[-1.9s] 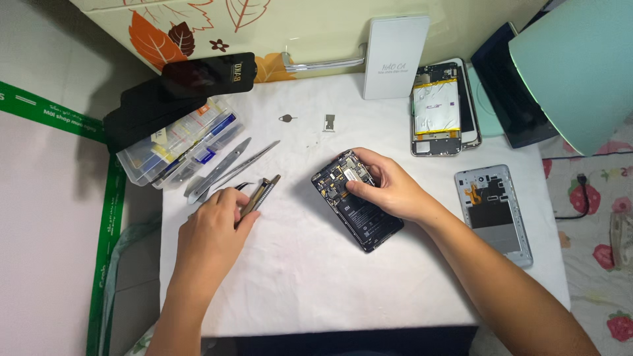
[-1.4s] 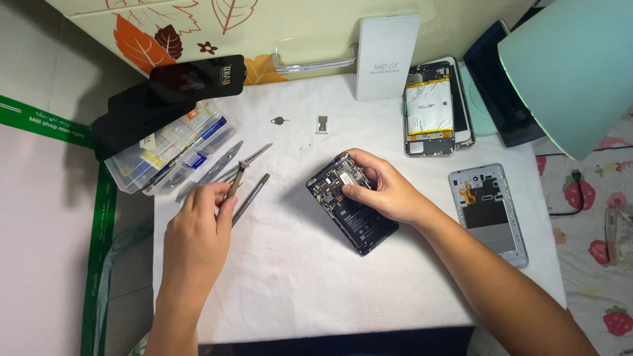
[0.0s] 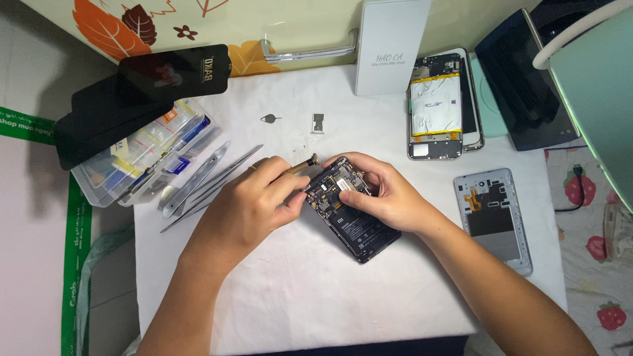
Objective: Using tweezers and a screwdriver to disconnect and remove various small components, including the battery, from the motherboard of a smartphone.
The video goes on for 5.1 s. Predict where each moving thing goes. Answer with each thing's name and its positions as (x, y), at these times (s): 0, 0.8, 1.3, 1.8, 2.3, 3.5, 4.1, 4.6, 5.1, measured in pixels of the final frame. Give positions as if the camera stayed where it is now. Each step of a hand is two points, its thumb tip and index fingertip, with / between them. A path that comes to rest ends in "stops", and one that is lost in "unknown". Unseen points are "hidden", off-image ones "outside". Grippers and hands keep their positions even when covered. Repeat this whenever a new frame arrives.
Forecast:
opened black smartphone with exposed motherboard: (353, 210) (347, 216) stops
brass-handled screwdriver: (292, 171) (289, 170) (298, 170) (308, 169) (318, 169) (310, 169) (264, 131) (250, 137) (216, 203)
left hand: (301, 192)/(299, 191) (311, 176)/(282, 136) (328, 173)/(329, 156) (331, 173)/(346, 156) (316, 168)/(332, 143) (316, 173)/(319, 146) (269, 135)/(268, 119) (257, 143)/(252, 122) (221, 216)/(209, 200)
right hand: (338, 193)/(325, 161) (327, 205)/(315, 167) (327, 204)/(319, 170) (333, 203)/(325, 179) (323, 204)/(316, 171) (323, 206)/(314, 170) (326, 206)/(317, 173) stops

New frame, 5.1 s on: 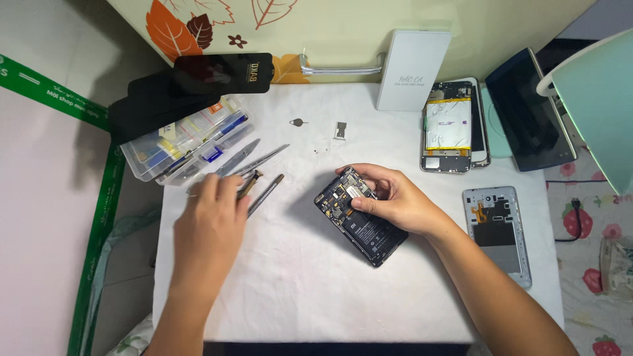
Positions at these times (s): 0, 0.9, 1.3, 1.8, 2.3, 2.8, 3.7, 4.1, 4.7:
opened black smartphone with exposed motherboard: (361, 217) (361, 216) (362, 216) (361, 215) (354, 215) (353, 211) (357, 205) stops
brass-handled screwdriver: (243, 191) (243, 191) (246, 175) (305, 194) (311, 193) (312, 191) (314, 187) (313, 181) (296, 168)
left hand: (246, 203)/(237, 187) (247, 198)/(236, 197) (245, 182)/(234, 181) (312, 198)/(304, 182) (313, 196)/(309, 184) (318, 192)/(325, 178) (318, 192)/(319, 171) (319, 190)/(318, 163) (301, 174)/(278, 134)
right hand: (347, 206)/(337, 171) (346, 201)/(338, 170) (347, 200)/(338, 170) (347, 199)/(340, 168) (339, 206)/(348, 164) (337, 214)/(352, 169) stops

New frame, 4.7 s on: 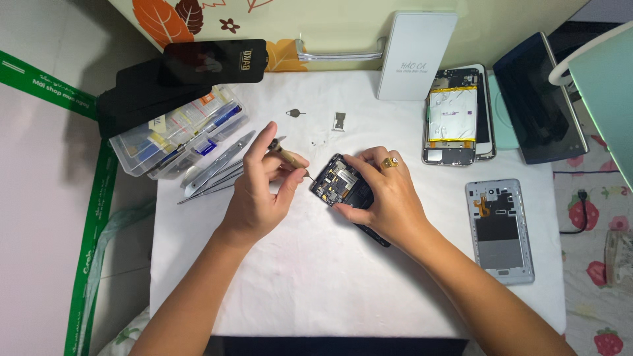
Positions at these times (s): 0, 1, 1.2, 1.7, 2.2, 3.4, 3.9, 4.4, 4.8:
brass-handled screwdriver: (292, 161) (308, 179) (310, 182) (309, 182) (304, 178) (262, 136) (240, 190) stops
left hand: (297, 168)/(271, 126) (314, 184)/(314, 158) (309, 188)/(312, 165) (311, 187)/(314, 166) (312, 185)/(309, 157) (272, 149)/(266, 131) (279, 194)/(279, 181) (311, 190)/(303, 194) (308, 190)/(303, 199)

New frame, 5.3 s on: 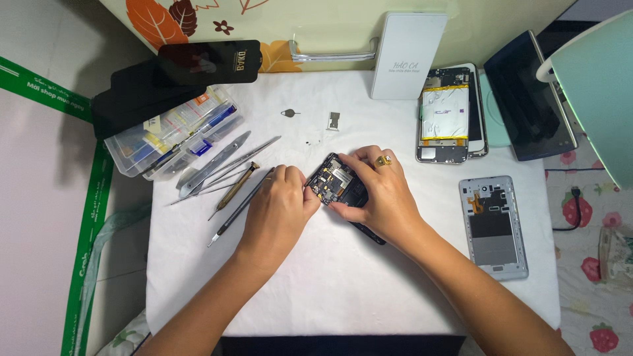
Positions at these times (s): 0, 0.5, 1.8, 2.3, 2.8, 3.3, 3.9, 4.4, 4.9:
narrow black plastic cover strip: hidden (327, 247) (330, 102) (328, 108) (332, 104) stops
left hand: (306, 189)/(298, 188) (297, 188)/(299, 187) (309, 111)/(315, 106) (305, 104)/(312, 96) (314, 110)/(311, 107) (315, 111)/(312, 114) (304, 187)/(308, 175) (313, 178)/(320, 169) (308, 171)/(308, 185)
right hand: (329, 203)/(343, 157) (329, 203)/(343, 157) (342, 219)/(337, 172) (341, 220)/(336, 176) (342, 219)/(335, 175) (342, 221)/(337, 172) (343, 222)/(340, 167) (340, 225)/(338, 174) (343, 225)/(339, 173)

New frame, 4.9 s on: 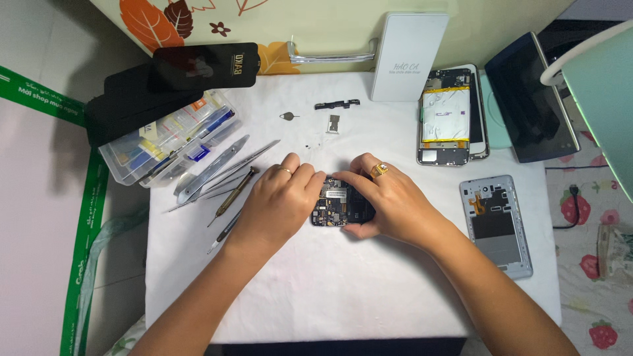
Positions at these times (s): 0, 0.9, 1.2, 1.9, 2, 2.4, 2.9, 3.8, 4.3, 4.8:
steel tweezers with perforated handle: (236, 168) (236, 168) (243, 166) (259, 161) (274, 162) stops
left hand: (311, 176)/(310, 190) (308, 177)/(309, 198) (275, 163)/(278, 160) (285, 169)/(270, 155) (294, 168)/(279, 156) (294, 166)/(278, 157) stops
right hand: (346, 229)/(341, 177) (348, 231)/(342, 178) (347, 230)/(341, 177) (338, 218)/(342, 167) stops

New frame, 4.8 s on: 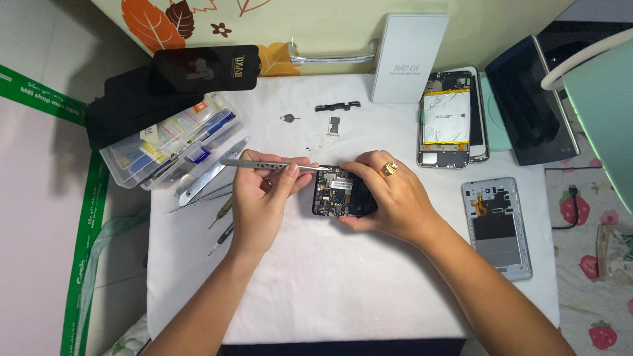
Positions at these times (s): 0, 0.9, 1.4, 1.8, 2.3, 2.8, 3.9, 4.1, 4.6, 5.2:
steel tweezers with perforated handle: (273, 166) (274, 167) (274, 168) (277, 165) (249, 166) (259, 168) (238, 176) (230, 188) stops
left hand: (294, 164)/(278, 162) (295, 164)/(281, 163) (294, 166)/(280, 163) (296, 163)/(281, 162) (275, 163)/(260, 157) (281, 172)/(272, 165) (248, 206)/(243, 187) (231, 205)/(228, 204) (124, 235)/(124, 233) (145, 233)/(132, 229)
right hand: (336, 216)/(342, 164) (337, 215)/(341, 165) (336, 215)/(340, 169) (337, 214)/(335, 174) (336, 214)/(332, 173) (339, 215)/(336, 161) (340, 213)/(339, 159) (339, 213)/(338, 161) (335, 211)/(335, 158) (333, 214)/(331, 161)

